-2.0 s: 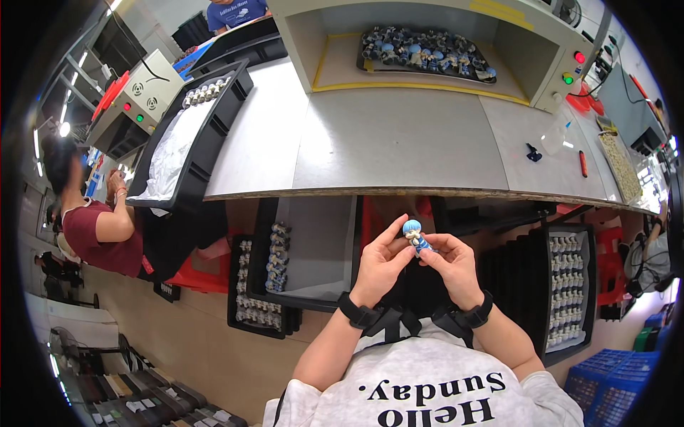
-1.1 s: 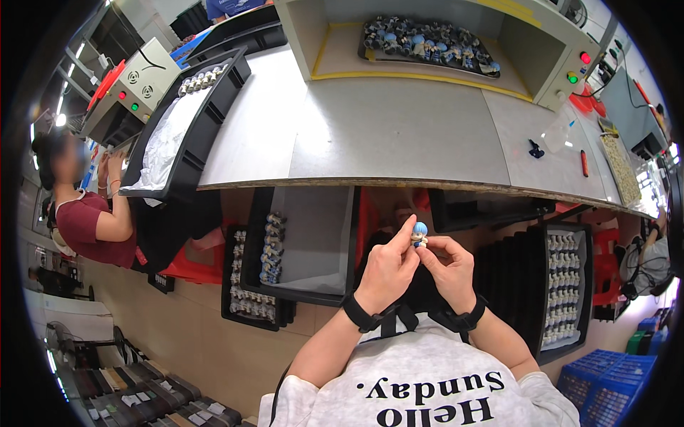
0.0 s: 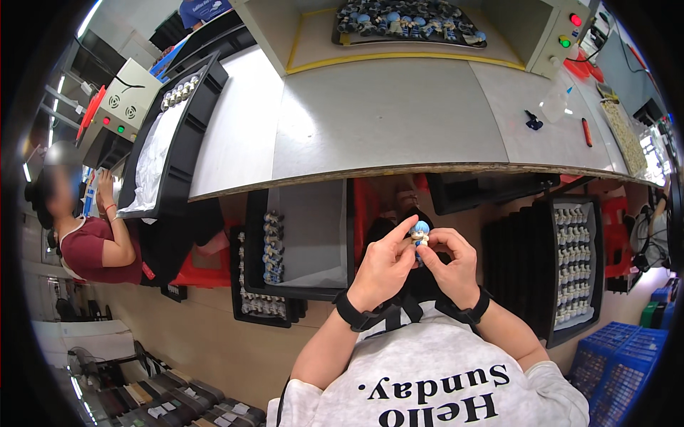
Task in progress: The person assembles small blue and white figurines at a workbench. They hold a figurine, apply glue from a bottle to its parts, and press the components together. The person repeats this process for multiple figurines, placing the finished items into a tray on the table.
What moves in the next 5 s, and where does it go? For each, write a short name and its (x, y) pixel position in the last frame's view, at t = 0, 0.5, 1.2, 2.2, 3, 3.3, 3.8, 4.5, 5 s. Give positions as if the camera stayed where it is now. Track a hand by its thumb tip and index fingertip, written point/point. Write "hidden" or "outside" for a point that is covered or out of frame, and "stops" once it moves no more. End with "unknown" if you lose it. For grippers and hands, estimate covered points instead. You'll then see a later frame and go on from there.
blue and white figurine: (420, 239) (417, 239) (418, 245) (400, 244) (411, 237) (416, 241) (416, 254) (413, 256) (408, 253)
white glue bottle with blue tip: (555, 105) (555, 105) (555, 105) (555, 105) (551, 110) (489, 185) (459, 230) (450, 237) (448, 237)
left hand: (414, 248)/(412, 217) (422, 261)/(409, 224) (411, 260)/(411, 238) (390, 249)/(393, 241) (402, 244)/(402, 235) (405, 247)/(408, 237) (406, 256)/(409, 248) (404, 260)/(405, 254) (401, 262)/(401, 257)
right hand: (419, 248)/(426, 239) (423, 245)/(425, 237) (421, 255)/(425, 244) (545, 149)/(569, 141) (546, 122)/(542, 111) (496, 192)/(484, 171) (462, 242)/(451, 222) (462, 247)/(448, 230) (462, 249)/(447, 230)

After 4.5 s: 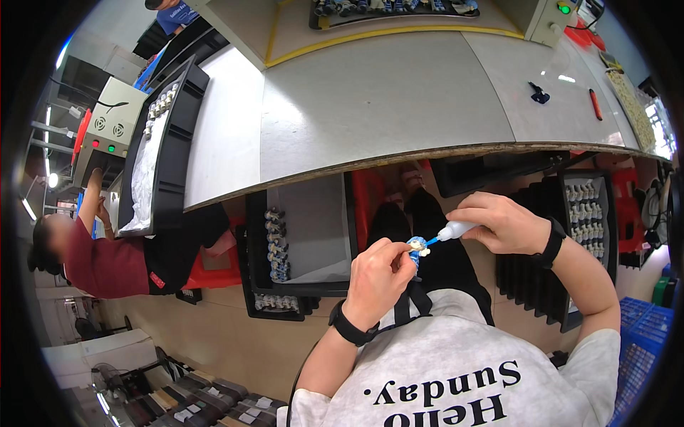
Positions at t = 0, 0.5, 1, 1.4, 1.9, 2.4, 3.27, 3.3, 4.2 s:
blue and white figurine: (417, 250) (411, 247) (410, 246) (410, 246) (409, 245) (409, 244) (400, 243) (404, 242) (412, 240)
white glue bottle with blue tip: (455, 230) (453, 231) (451, 233) (451, 234) (448, 237) (448, 236) (566, 86) (574, 89) (577, 91)
right hand: (469, 236)/(453, 220) (469, 239)/(452, 220) (468, 240)/(451, 220) (470, 237)/(453, 221) (470, 242)/(455, 222) (470, 240)/(457, 222) (557, 88)/(567, 81) (560, 89)/(570, 83) (425, 255)/(421, 238)

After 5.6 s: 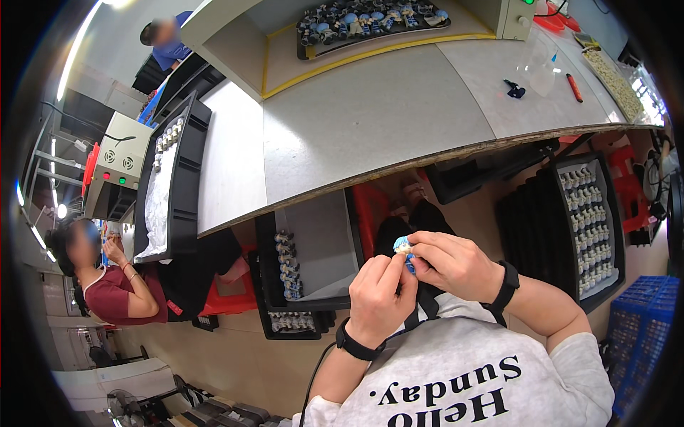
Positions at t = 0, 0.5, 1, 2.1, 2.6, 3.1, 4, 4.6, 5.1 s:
left hand: (401, 265)/(404, 256) (401, 266)/(405, 257) (402, 266)/(405, 257) (404, 270)/(407, 258) (402, 275)/(408, 262) (404, 273)/(408, 261) (403, 267)/(403, 239) stops

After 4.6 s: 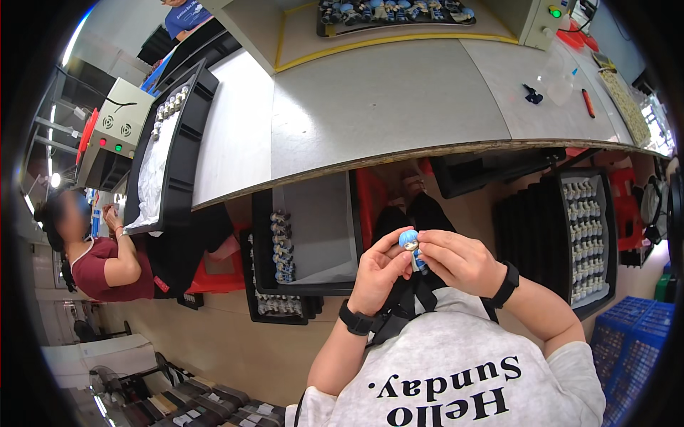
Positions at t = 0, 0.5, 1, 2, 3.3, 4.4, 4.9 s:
blue and white figurine: (413, 249) (411, 247) (412, 249) (378, 238) (380, 240) (383, 242) (388, 239)
left hand: (408, 254)/(410, 228) (409, 252)/(412, 226) (410, 253)/(415, 229) (372, 244)/(372, 220) (375, 245)/(375, 221) (381, 248)/(384, 221) (384, 245)/(387, 219)
right hand: (426, 258)/(424, 244) (421, 255)/(422, 246) (422, 256)/(421, 247) (402, 252)/(397, 239) (401, 254)/(391, 243) (396, 254)/(394, 246) (398, 251)/(399, 246)

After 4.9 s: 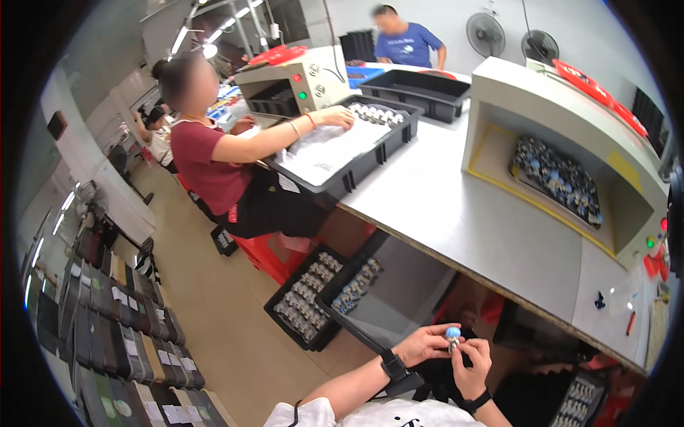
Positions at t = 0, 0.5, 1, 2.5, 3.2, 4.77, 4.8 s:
blue and white figurine: (453, 339) (459, 339) (456, 338) (451, 328) (438, 320) hidden hidden
left hand: (446, 341)/(459, 326) (451, 340)/(462, 326) (450, 340)/(460, 325) (445, 329)/(455, 312) (432, 320)/(439, 305) (367, 248)/(377, 261) (374, 251)/(383, 264)
right hand: (455, 351)/(459, 348) (458, 351)/(462, 348) (458, 349)/(461, 347) (459, 344)/(465, 333) (453, 335)/(458, 324) (532, 292)/(537, 284) (532, 291)/(538, 283)

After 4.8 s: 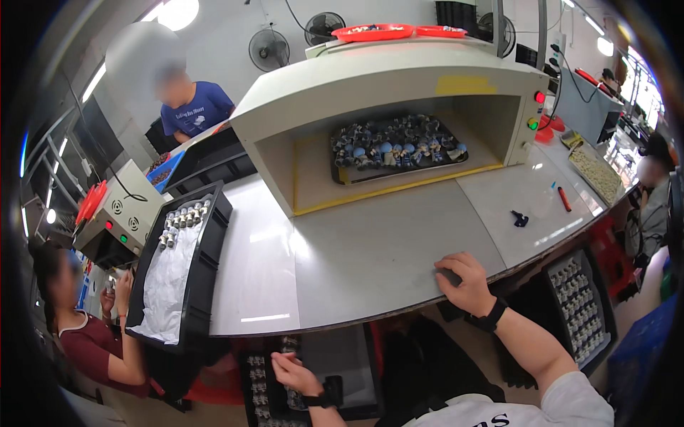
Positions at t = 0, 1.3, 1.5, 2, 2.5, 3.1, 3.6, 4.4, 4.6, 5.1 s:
white glue bottle with blue tip: (542, 201) (542, 201) (542, 201) (542, 201) (542, 201) (542, 201) (542, 201) (542, 201) (545, 196) (503, 299)
blue and white figurine: hidden (362, 139) (359, 188) (413, 338) (438, 339) (439, 345) (440, 350) (436, 347) (440, 343) (432, 348)
left hand: (273, 352)/(291, 354) (381, 297)/(379, 288) (375, 293)/(373, 280) (396, 335)/(402, 318) (433, 349)/(429, 328) (433, 357)/(434, 348) (432, 357)/(431, 353) (429, 352)/(429, 349) (430, 347)/(430, 345) (424, 352)/(423, 350)
right hand: (442, 276)/(442, 266) (362, 141)/(360, 138) (382, 204)/(372, 194) (431, 356)/(428, 343) (438, 361)/(445, 327) (441, 359)/(444, 330) (441, 358)/(443, 334) (531, 203)/(551, 183) (535, 201)/(543, 187) (498, 300)/(487, 279)

